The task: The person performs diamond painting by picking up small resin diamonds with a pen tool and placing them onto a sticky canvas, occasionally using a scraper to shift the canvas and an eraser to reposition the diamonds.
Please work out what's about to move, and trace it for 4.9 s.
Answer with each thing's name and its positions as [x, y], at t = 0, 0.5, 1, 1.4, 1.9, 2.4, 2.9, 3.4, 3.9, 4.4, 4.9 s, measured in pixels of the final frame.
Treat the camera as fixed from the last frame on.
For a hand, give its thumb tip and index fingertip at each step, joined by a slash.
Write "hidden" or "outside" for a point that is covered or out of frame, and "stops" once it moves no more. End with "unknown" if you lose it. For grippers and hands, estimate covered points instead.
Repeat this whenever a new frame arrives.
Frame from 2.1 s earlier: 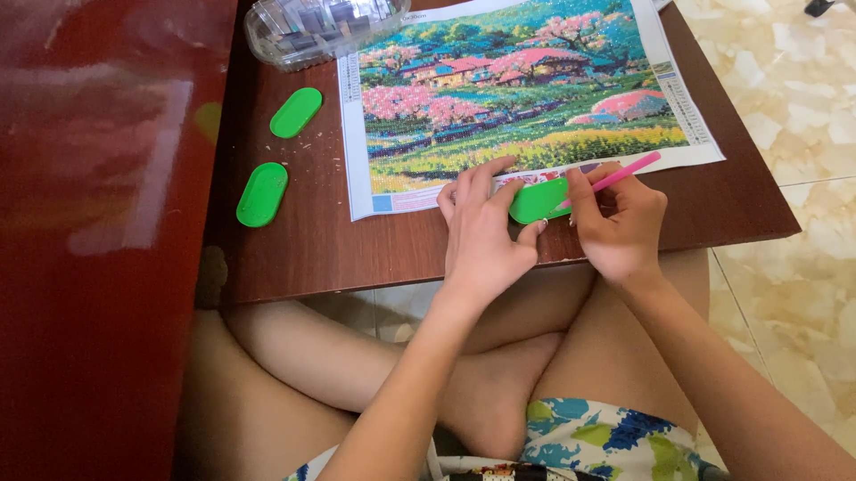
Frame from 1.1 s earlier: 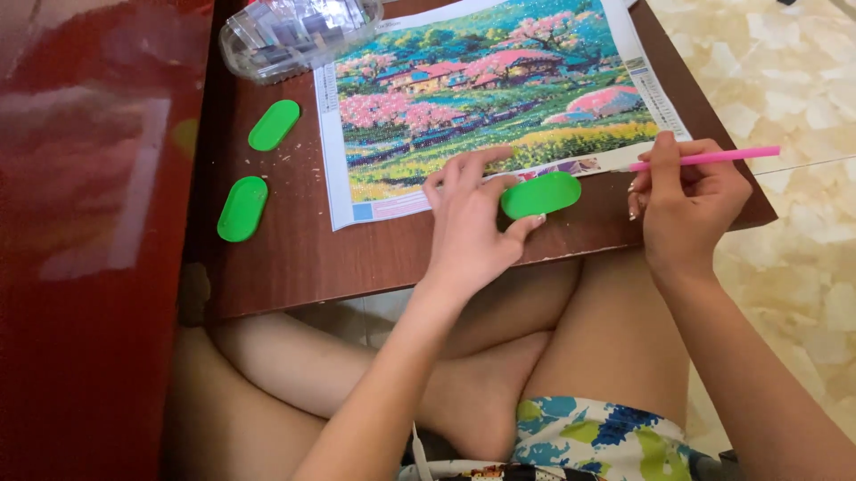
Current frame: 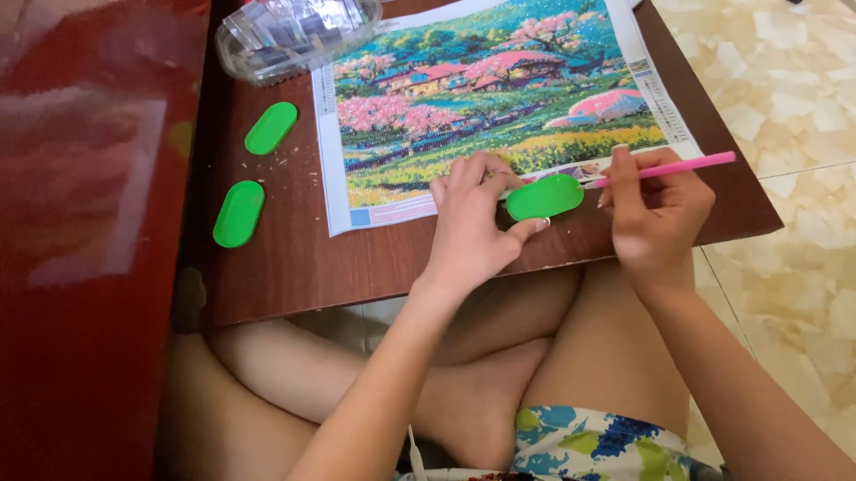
pink diamond painting pen: [661, 170] [595, 185] [597, 182] [661, 127] [635, 125] [623, 130] [622, 135] [653, 123] [633, 118] [605, 104] [581, 112]
left hand: [540, 228]/[527, 191] [536, 231]/[516, 197] [533, 231]/[516, 197] [534, 229]/[517, 198] [533, 230]/[515, 196] [534, 230]/[516, 195] [537, 233]/[515, 198] [535, 231]/[516, 197] [534, 232]/[516, 199] stops
right hand: [617, 155]/[615, 178] [550, 178]/[554, 203] [552, 170]/[558, 196] [619, 121]/[620, 142] [597, 121]/[598, 140] [586, 126]/[591, 140] [586, 125]/[591, 146] [604, 159]/[684, 87] [614, 125]/[616, 98] [578, 118]/[581, 81] [566, 138]/[559, 118]

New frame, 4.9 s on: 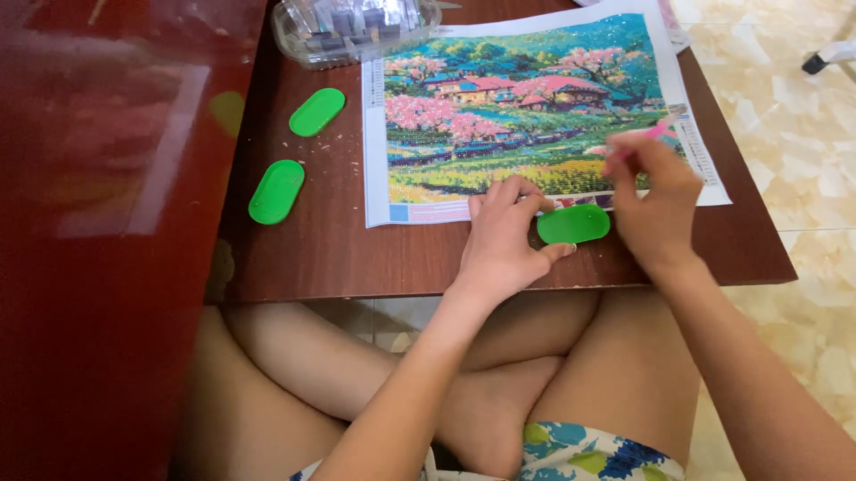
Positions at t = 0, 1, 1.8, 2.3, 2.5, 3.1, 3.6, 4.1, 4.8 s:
pink diamond painting pen: [634, 139] [835, 140] [782, 140] [733, 124] [656, 133] [589, 127] [673, 201] [678, 193] [585, 133]
green oval tray: [572, 224] [571, 230] [570, 236] [578, 235] [578, 235] [578, 235] [579, 235] [478, 116] [476, 144]
left hand: [565, 251]/[553, 217] [571, 247]/[557, 196] [565, 236]/[550, 196] [492, 197]/[480, 166] [417, 185]/[402, 166] [407, 207]/[395, 173] [585, 270]/[556, 209] [481, 138]/[456, 129] [488, 166]/[464, 145]
right hand: [614, 162]/[612, 141] [767, 152]/[773, 137] [720, 165]/[718, 151] [654, 158]/[648, 141] [604, 171]/[602, 166] [561, 168]/[561, 150] [654, 205]/[671, 197] [644, 209]/[662, 199] [566, 168]/[567, 148]

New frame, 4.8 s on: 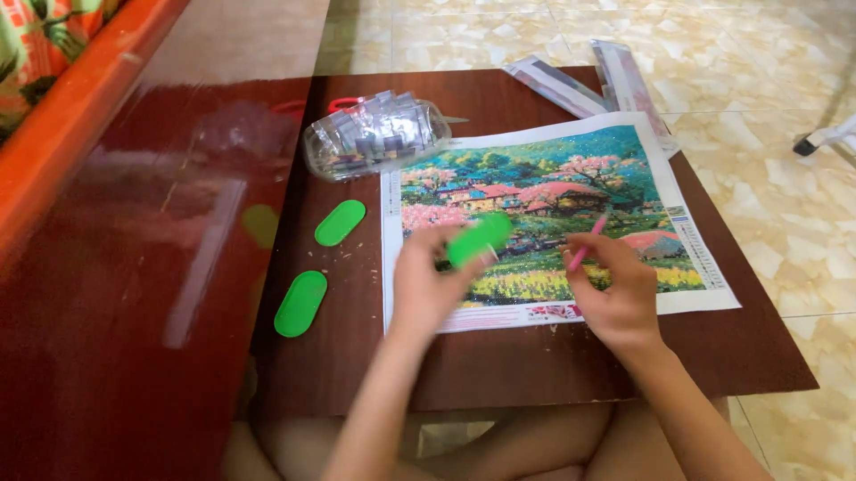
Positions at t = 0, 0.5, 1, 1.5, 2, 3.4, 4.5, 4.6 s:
pink diamond painting pen: [586, 243] [526, 239] stops
green oval tray: [479, 239] [488, 300] stops
clear plastic container of diamond packets: [376, 136] [376, 136] [377, 132] [404, 144] [412, 143] [410, 140] [402, 150] [402, 150]
left hand: [492, 260]/[468, 237] [387, 227]/[370, 207] [374, 180]/[343, 137] [377, 176]/[368, 149] [374, 157]/[386, 133] [364, 139]/[375, 134] [301, 312]/[254, 291] [313, 313]/[266, 289]
right hand: [568, 258]/[568, 241] [555, 223]/[525, 204] [428, 164]/[422, 154] [454, 168]/[447, 151] [461, 146]/[433, 136] [450, 144]/[425, 134] [499, 297]/[505, 289] [502, 296]/[506, 284]

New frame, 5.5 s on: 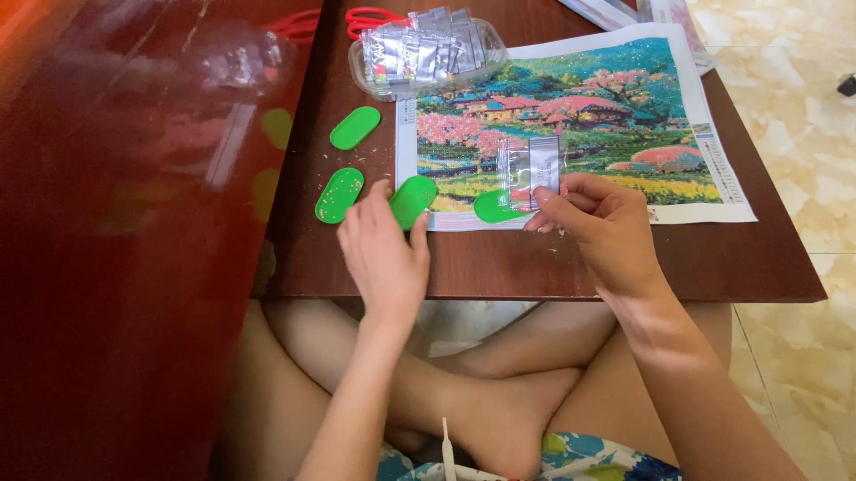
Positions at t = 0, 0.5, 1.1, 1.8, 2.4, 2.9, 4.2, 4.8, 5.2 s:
green oval tray: [340, 195] [334, 197] [457, 179] [489, 186] [473, 177] [392, 44] [437, 54] [415, 143] [427, 148]
small clear and silver diamond packet: [530, 171] [522, 168] [536, 156] [548, 165] [556, 158] [582, 122] [604, 117] [628, 153] [626, 179]
left hand: [429, 220]/[387, 183] [354, 216]/[307, 192] [462, 204]/[409, 150] [490, 212]/[453, 156] [474, 205]/[433, 157] [385, 74]/[374, 12] [435, 78]/[411, 21] [416, 162]/[374, 126] [427, 162]/[392, 130]
right hand: [538, 191]/[540, 194] [546, 179]/[535, 186] [561, 167]/[551, 172] [569, 175]/[560, 179] [574, 169]/[567, 174] [602, 139]/[592, 137] [622, 130]/[609, 136] [636, 168]/[642, 165] [631, 198]/[644, 192]

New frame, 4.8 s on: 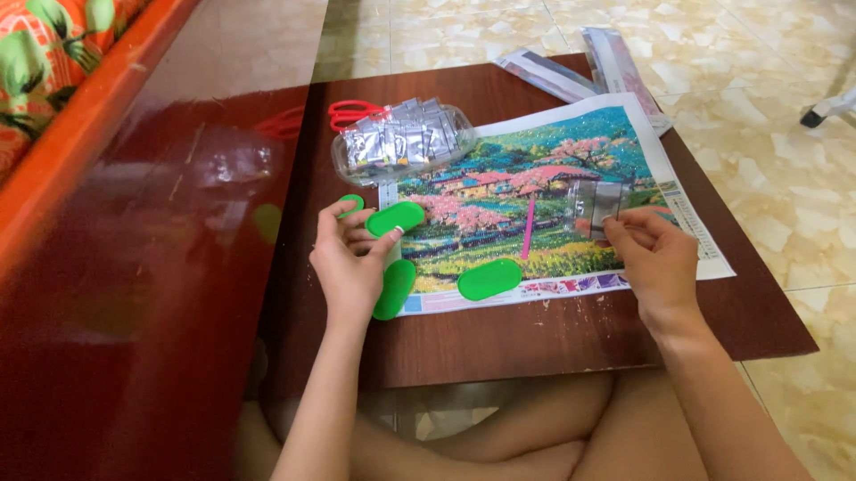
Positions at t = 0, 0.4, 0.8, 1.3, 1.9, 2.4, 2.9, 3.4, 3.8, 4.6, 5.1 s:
pink diamond painting pen: [530, 223] [530, 223] [530, 223] [513, 217] [508, 169] [439, 100] [429, 104] [426, 105] [426, 104] [553, 148] [546, 159]
green oval tray: [395, 219] [407, 222] [446, 223] stops
small clear and silver diamond packet: [597, 210] [599, 232] [591, 252] [573, 268] stops
left hand: [397, 236]/[354, 206] [408, 234]/[371, 208] [445, 234]/[422, 202] [439, 247]/[423, 212] [409, 180]/[396, 156] [415, 172]/[412, 152] [399, 173]/[411, 153] [395, 170]/[410, 154] [398, 172]/[411, 155] [400, 195]/[407, 184] [434, 214]/[437, 197]
right hand: [606, 221]/[612, 217] [607, 248]/[618, 241] [589, 273]/[613, 264] [539, 200]/[528, 196] [515, 184]/[511, 188] [428, 111]/[436, 120] [423, 114]/[432, 129] [420, 114]/[430, 129] [419, 114]/[430, 128] [541, 154]/[538, 170] [533, 160]/[530, 179]

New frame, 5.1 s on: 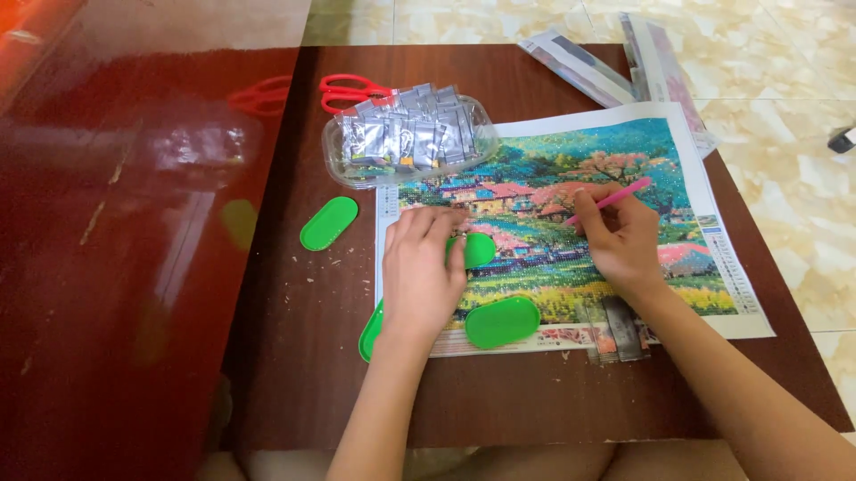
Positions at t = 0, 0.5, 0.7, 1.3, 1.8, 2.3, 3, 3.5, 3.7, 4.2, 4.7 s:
pink diamond painting pen: [607, 202] [605, 204] [605, 204] [593, 195] [665, 183] [627, 159] [483, 124] [479, 126] [477, 129] [555, 111] [620, 205]
left hand: [459, 245]/[465, 226] [458, 243]/[464, 226] [459, 241]/[465, 225] [460, 245]/[466, 227] [521, 261]/[546, 232] [524, 265]/[546, 228] [542, 281]/[550, 226] [540, 278]/[547, 225] [537, 276]/[547, 226] [530, 283]/[545, 227] [525, 281]/[529, 229]
right hand: [581, 191]/[574, 212] [575, 194]/[572, 216] [572, 195]/[569, 217] [556, 200]/[563, 217] [639, 171]/[625, 196] [599, 148]/[588, 173] [460, 130]/[468, 146] [455, 133]/[465, 149] [454, 134]/[463, 152] [519, 108]/[521, 132] [594, 198]/[585, 220]

